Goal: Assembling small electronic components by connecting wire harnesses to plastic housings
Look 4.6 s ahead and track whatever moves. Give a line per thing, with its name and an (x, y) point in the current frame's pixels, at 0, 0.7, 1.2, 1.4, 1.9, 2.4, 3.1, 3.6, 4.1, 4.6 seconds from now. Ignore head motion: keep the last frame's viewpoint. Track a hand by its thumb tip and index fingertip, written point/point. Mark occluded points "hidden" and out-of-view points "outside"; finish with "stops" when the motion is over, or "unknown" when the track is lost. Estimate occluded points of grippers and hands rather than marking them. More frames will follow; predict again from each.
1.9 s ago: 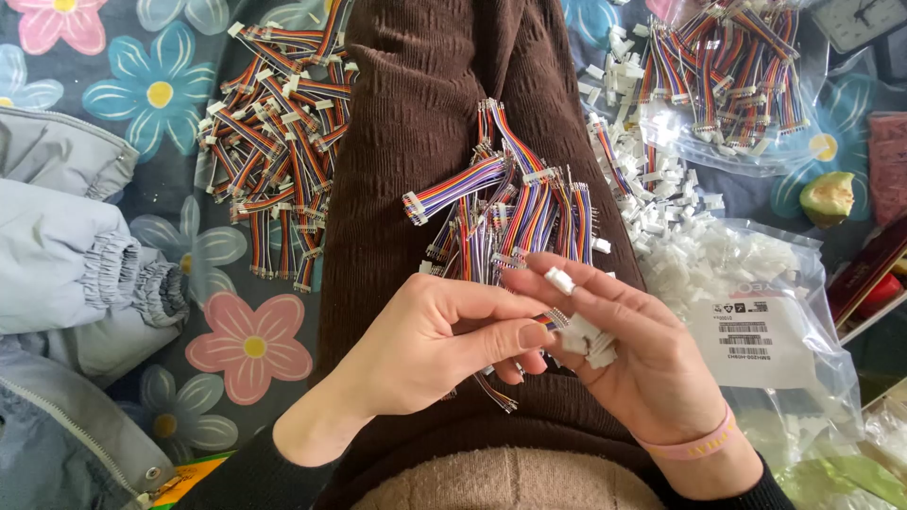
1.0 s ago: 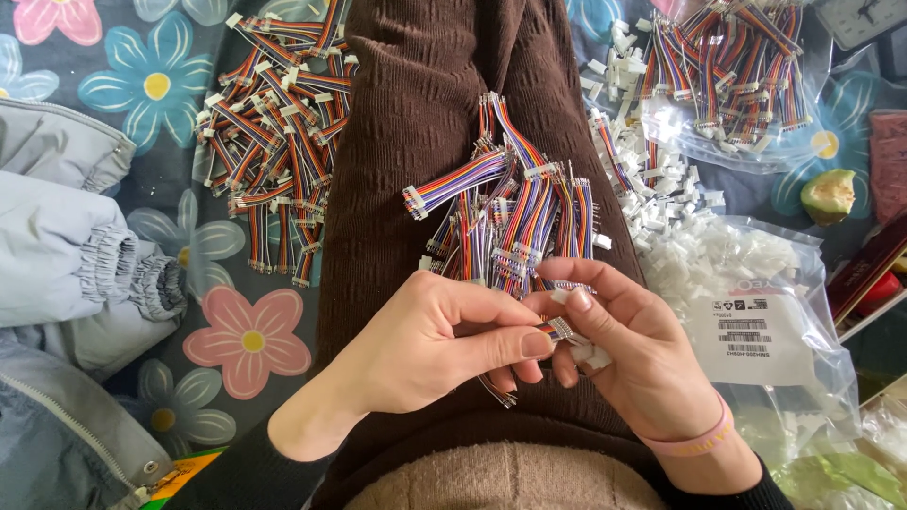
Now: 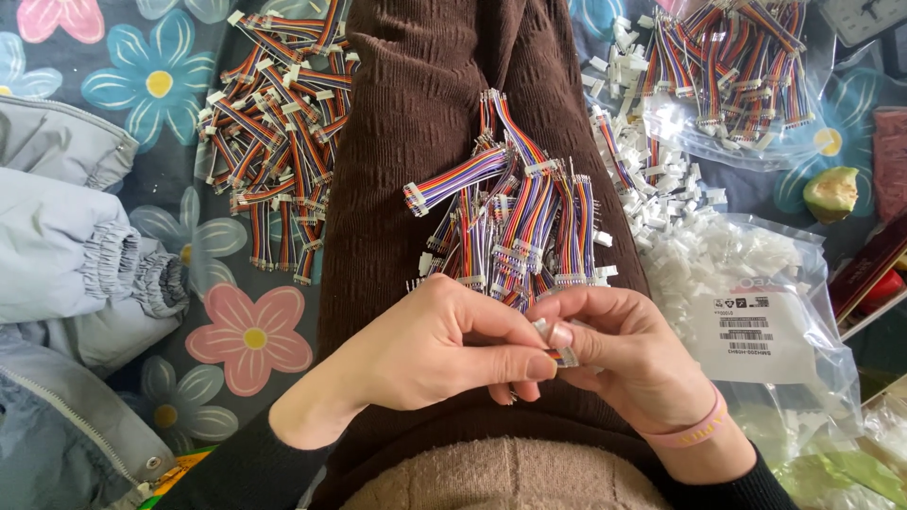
multicolored ribbon cable: (553, 354) (532, 335) (529, 334) (529, 333) (528, 330) (529, 325) (522, 330) (519, 326) stops
small white plastic housing: (543, 329) (549, 323) (543, 320) (544, 320) (542, 320) (541, 314) (536, 321) (539, 319) (542, 311) (530, 315)
bunch of white plastic housings: (590, 363) (598, 353) (597, 354) (595, 354) (597, 356) (579, 333) (586, 329) (588, 322) (590, 317) (579, 328)
left hand: (546, 369)/(541, 387) (525, 340)/(510, 361) (524, 341)/(509, 362) (524, 340)/(506, 361) (518, 333)/(500, 350) (524, 331)/(505, 346) (532, 342)/(509, 352) (516, 308)/(478, 341) (515, 328)/(495, 355) (506, 317)/(469, 354)
right hand: (554, 336)/(536, 323) (562, 330)/(546, 314) (555, 328)/(541, 310) (554, 327)/(542, 312) (549, 327)/(536, 314) (544, 319)/(535, 306) (534, 331)/(532, 316) (544, 325)/(535, 311) (548, 317)/(542, 307) (527, 325)/(524, 313)

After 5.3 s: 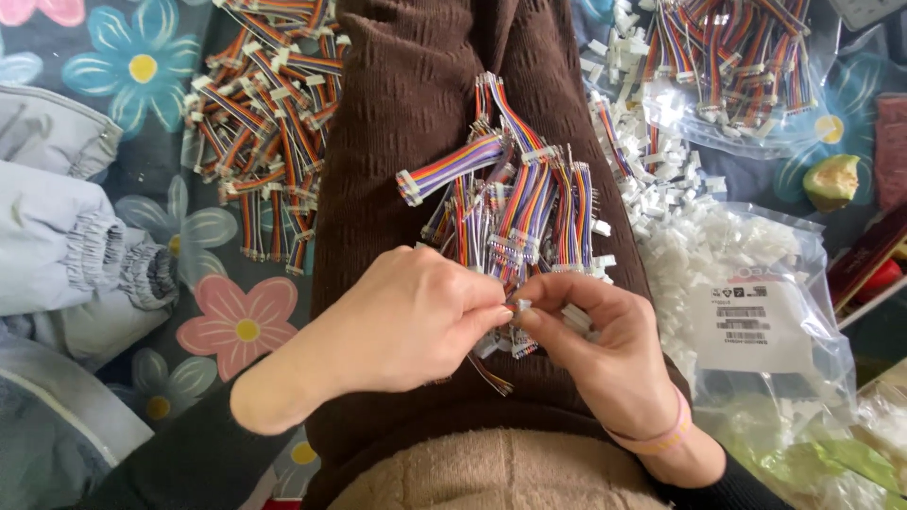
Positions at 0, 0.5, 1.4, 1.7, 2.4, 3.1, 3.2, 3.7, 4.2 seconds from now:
multicolored ribbon cable: (510, 312) (511, 311) (394, 247) (256, 247) stops
multicolored ribbon cable: hidden hidden (505, 300) (495, 304) (489, 326) (490, 408) (488, 389) (517, 355) (523, 396)
small white plastic housing: (522, 306) (530, 304) (410, 236) (220, 251) stops
bunch of white plastic housings: (577, 319) (582, 315) hidden hidden hidden hidden hidden (568, 365) hidden
left hand: (508, 313)/(460, 324) (506, 306)/(484, 325) (385, 245)/(383, 258) (465, 365)/(478, 353) (512, 408)/(533, 375) (533, 404)/(557, 402) (538, 379)/(546, 390) (520, 382)/(525, 392) (525, 421)/(531, 425)
right hand: (523, 312)/(523, 305) (531, 315)/(525, 305) (523, 316)/(515, 321) (544, 301)/(529, 303) (497, 391)/(537, 436) (517, 352)/(515, 365) (530, 342)/(523, 360) (551, 344)/(519, 292) (527, 364)/(509, 362)

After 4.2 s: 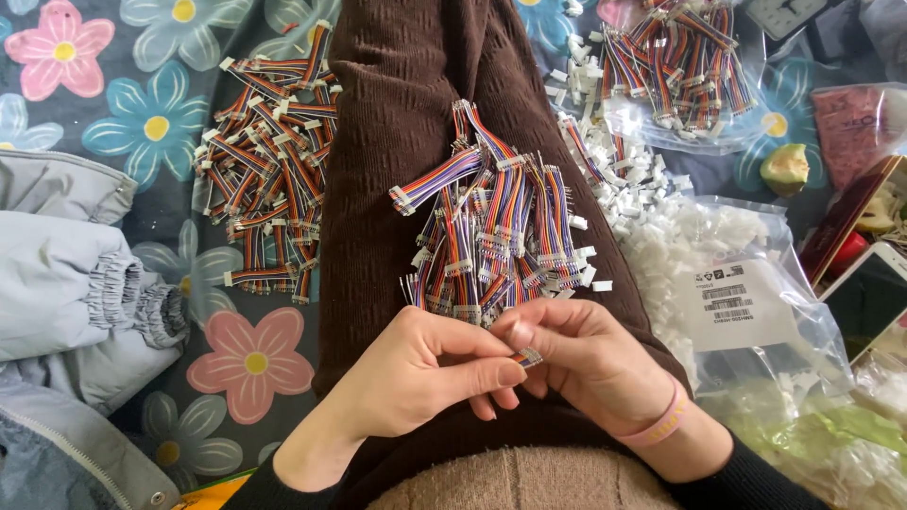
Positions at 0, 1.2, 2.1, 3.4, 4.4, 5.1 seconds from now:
multicolored ribbon cable: (516, 361) (465, 360) (457, 361) (488, 342) (490, 326) (490, 326)
small white plastic housing: hidden (510, 331) (507, 337) (505, 334) (503, 312) (511, 316)
left hand: (517, 373)/(525, 383) (491, 361)/(487, 380) (487, 360)/(483, 379) (489, 356)/(469, 373) (499, 332)/(490, 348) (484, 309)/(471, 347)
right hand: (517, 333)/(501, 335) (524, 339)/(506, 324) (520, 343)/(511, 327) (519, 337)/(504, 323) (509, 318)/(503, 310) (521, 320)/(510, 306)

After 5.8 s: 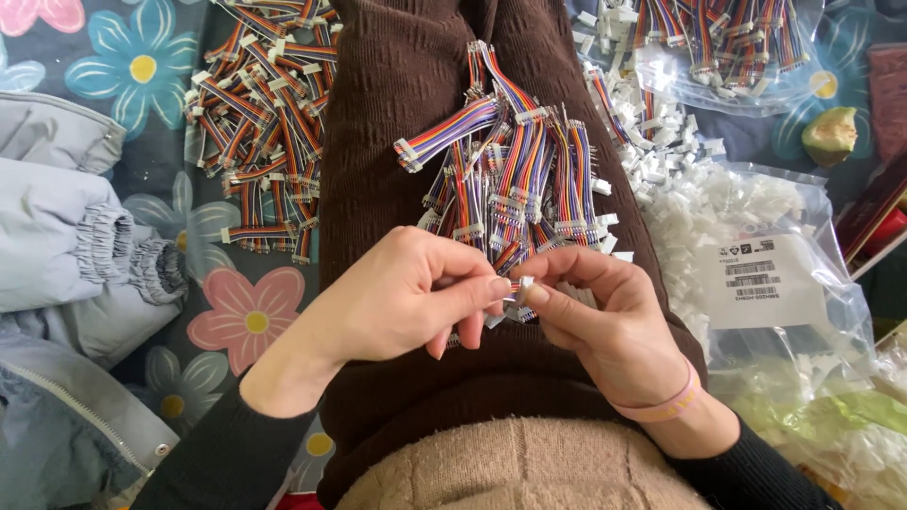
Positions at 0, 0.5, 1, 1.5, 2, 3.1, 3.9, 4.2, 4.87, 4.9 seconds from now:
multicolored ribbon cable: (507, 290) (507, 291) (507, 297) (513, 288) (517, 275) (515, 276) (241, 256) stops
multicolored ribbon cable: hidden hidden hidden hidden hidden hidden hidden (537, 199) (498, 260) (495, 258)
small white plastic housing: (526, 285) (525, 279) (525, 282) (528, 277) (536, 271) (527, 272) (210, 272) stops
left hand: (508, 287)/(480, 333) (509, 299)/(482, 341) (500, 288)/(468, 302) (509, 280)/(497, 282) (507, 277)/(494, 288) (512, 279)/(499, 293) (567, 214)/(514, 172) (568, 213)/(521, 189) (529, 309)/(547, 289) (529, 306)/(546, 290)
right hand: (529, 292)/(522, 279) (528, 284)/(525, 273) (525, 287)/(521, 278) (531, 285)/(522, 273) (540, 277)/(534, 264) (532, 281)/(521, 267) (573, 240)/(559, 230) (586, 227)/(546, 216) (502, 333)/(525, 373) (502, 332)/(530, 371)

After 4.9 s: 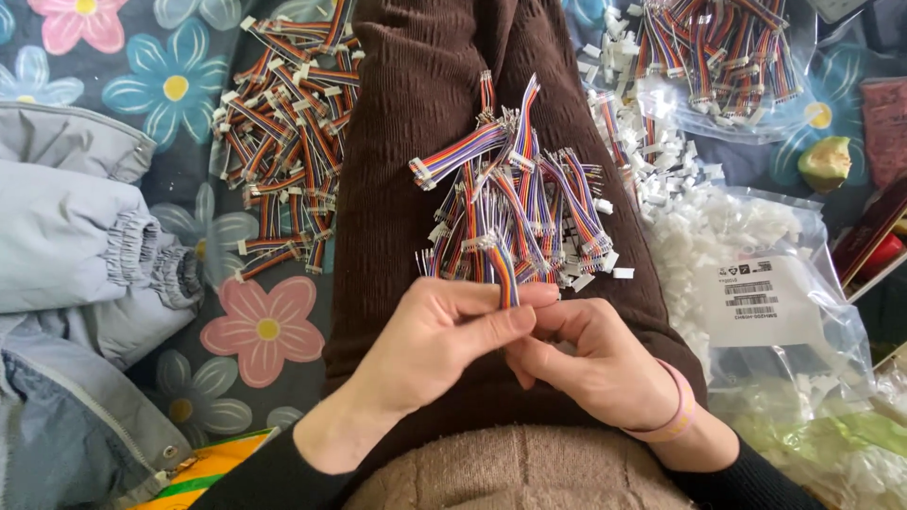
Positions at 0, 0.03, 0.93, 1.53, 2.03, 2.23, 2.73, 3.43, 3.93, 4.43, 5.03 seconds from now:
multicolored ribbon cable: (503, 272) (500, 270) (503, 369) (523, 293) (523, 300) (529, 316) (522, 345) (520, 356) (515, 344) (513, 336) (511, 327)
small white plastic housing: hidden hidden hidden (566, 278) (542, 281) (536, 303) (540, 330) (532, 331) (534, 330) (531, 327) (526, 318)
bunch of white plastic housings: hidden hidden hidden (580, 299) (570, 315) hidden hidden hidden hidden hidden hidden
left hand: (531, 317)/(549, 299) (531, 313)/(548, 300) (550, 337)/(573, 346) (526, 306)/(535, 315) (520, 317)/(536, 317) (526, 336)/(538, 338) (518, 364)/(531, 366) (517, 374)/(525, 385) (514, 359)/(505, 378) (513, 349)/(500, 372) (510, 335)/(496, 355)
right hand: (506, 340)/(527, 379) (505, 339)/(532, 378) (540, 298)/(533, 303) (587, 270)/(534, 226) (559, 290)/(541, 260) (545, 308)/(531, 298) (535, 334)/(514, 331) (537, 342)/(523, 332) (545, 339)/(531, 329) (543, 334)/(530, 324) (539, 323)/(531, 315)

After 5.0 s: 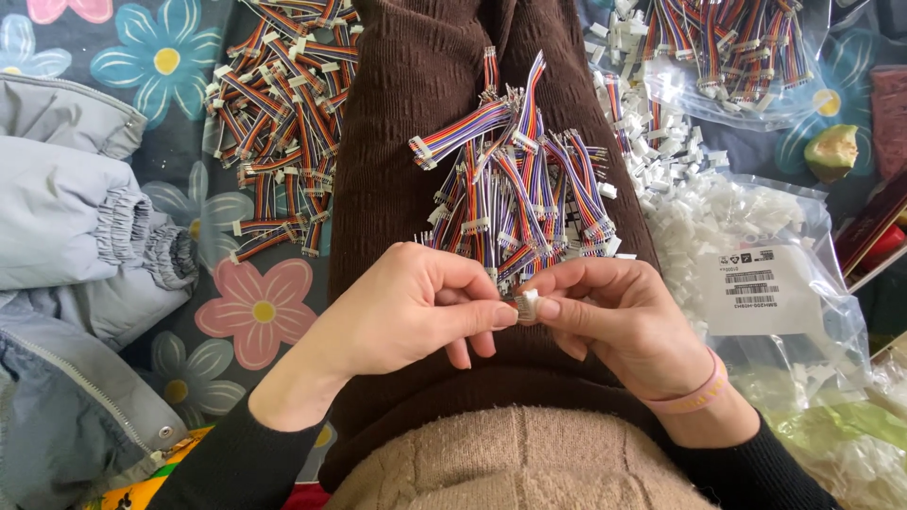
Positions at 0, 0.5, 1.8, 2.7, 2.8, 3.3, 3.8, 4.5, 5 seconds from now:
multicolored ribbon cable: (512, 310) (510, 314) (508, 310) (498, 304) (496, 307) (514, 298) (512, 294) (529, 270) (527, 269)
small white plastic housing: (527, 302) (523, 308) (523, 303) (513, 293) (511, 294) (528, 285) (529, 282) (544, 270) (541, 266)
left hand: (511, 317)/(496, 338) (512, 331)/(499, 340) (513, 319)/(487, 341) (495, 306)/(473, 340) (493, 304)/(472, 334) (514, 295)/(497, 319) (512, 286)/(478, 303) (531, 270)/(515, 283) (534, 281)/(518, 298)
right hand: (540, 307)/(532, 299) (531, 311)/(525, 309) (530, 309)/(526, 302) (518, 301)/(514, 287) (514, 302)/(506, 293) (525, 290)/(519, 291) (524, 290)/(520, 287) (543, 276)/(533, 270) (541, 277)/(530, 266)

